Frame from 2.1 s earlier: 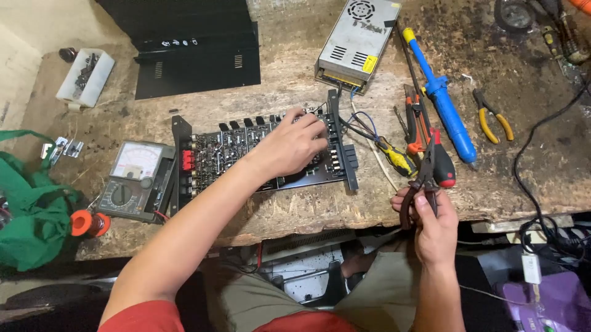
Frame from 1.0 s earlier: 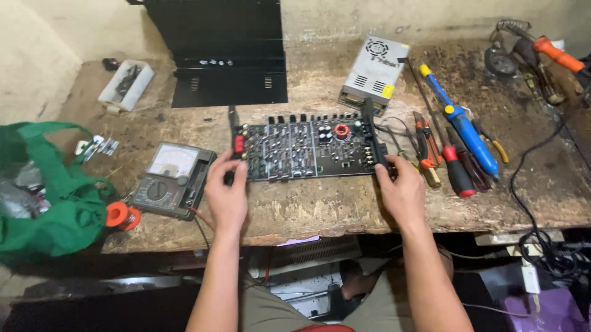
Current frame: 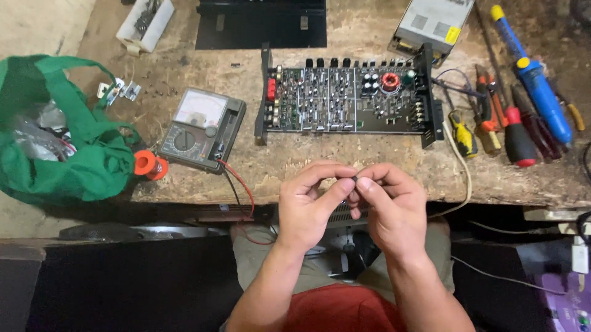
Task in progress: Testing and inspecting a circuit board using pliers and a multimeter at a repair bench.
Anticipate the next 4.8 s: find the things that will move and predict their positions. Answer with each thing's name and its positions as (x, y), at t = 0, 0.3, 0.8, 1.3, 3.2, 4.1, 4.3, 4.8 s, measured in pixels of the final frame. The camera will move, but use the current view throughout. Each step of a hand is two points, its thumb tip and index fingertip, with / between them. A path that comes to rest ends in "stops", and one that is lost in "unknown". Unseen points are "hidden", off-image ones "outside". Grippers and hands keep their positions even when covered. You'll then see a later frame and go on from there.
tiny black electronic component: (355, 180) (355, 192) (356, 201) (330, 185) hidden (277, 149) stops
red multimeter probe: hidden hidden hidden hidden (264, 305) (251, 172) (256, 173) (260, 173)
black multimeter probe: hidden hidden hidden hidden (423, 143) (298, 146) stops
left hand: (353, 181)/(352, 171) (350, 193)/(352, 184) (352, 203)/(355, 194) (325, 182)/(325, 177) (285, 322)/(283, 325) (264, 164)/(261, 157) (268, 163)/(266, 158) (271, 164)/(270, 159)
right hand: (363, 180)/(360, 181) (358, 196)/(359, 195) (360, 206)/(359, 205) (341, 192)/(335, 186) (407, 125)/(398, 134) (287, 151)/(285, 146) stops

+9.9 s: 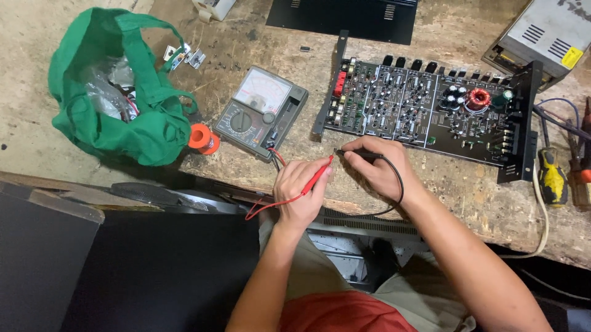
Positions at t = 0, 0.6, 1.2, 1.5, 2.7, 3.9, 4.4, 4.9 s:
red multimeter probe: (317, 175) (318, 176) (319, 176) (319, 176) (317, 178) (319, 189) (316, 192) (308, 200)
black multimeter probe: (360, 153) (360, 153) (361, 153) (361, 153) (363, 152) (389, 277) hidden hidden
left hand: (330, 169)/(330, 164) (331, 169)/(331, 163) (332, 169)/(332, 163) (332, 168)/(332, 163) (332, 170)/(332, 166) (332, 175)/(330, 170) (327, 178)/(326, 174) (323, 183)/(323, 180)
right hand: (348, 154)/(343, 149) (348, 153)/(344, 147) (348, 154)/(345, 148) (349, 154)/(345, 149) (351, 152)/(347, 147) (382, 276)/(399, 271) unknown

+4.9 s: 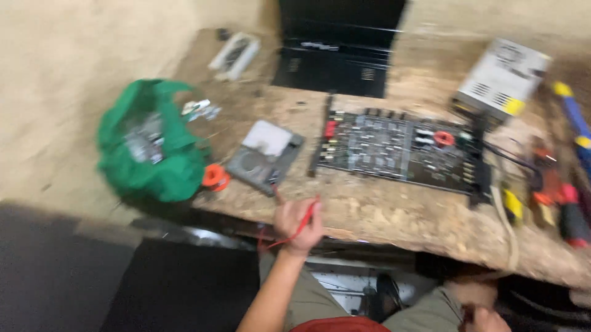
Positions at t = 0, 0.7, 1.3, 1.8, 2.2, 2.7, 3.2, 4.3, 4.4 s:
red multimeter probe: (305, 219) (327, 253) (249, 282) hidden hidden hidden hidden hidden hidden
left hand: (317, 205)/(317, 202) (338, 241)/(334, 238) (255, 278)/(256, 284) (286, 257)/(276, 248) (300, 256)/(297, 248) (327, 203)/(329, 198) (359, 170)/(348, 148) (357, 176)/(349, 159) (357, 177)/(347, 161)
right hand: (464, 320)/(470, 311) (476, 311)/(481, 309) (462, 310)/(478, 315) (466, 317)/(486, 307) (456, 308)/(475, 306) (499, 208)/(497, 197) (457, 168)/(458, 155) (461, 171)/(458, 161) (461, 170)/(457, 161)

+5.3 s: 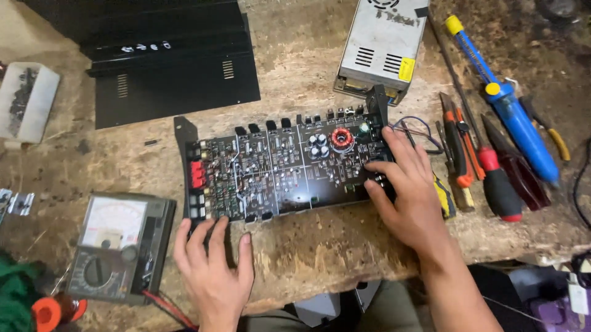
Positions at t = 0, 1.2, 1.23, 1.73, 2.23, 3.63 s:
left hand: (244, 236)/(224, 220) (243, 253)/(225, 236) (241, 255)/(223, 237) outside outside unknown
right hand: (368, 182)/(367, 169) (371, 194)/(365, 172) (371, 195)/(365, 174) outside/(401, 324) outside outside

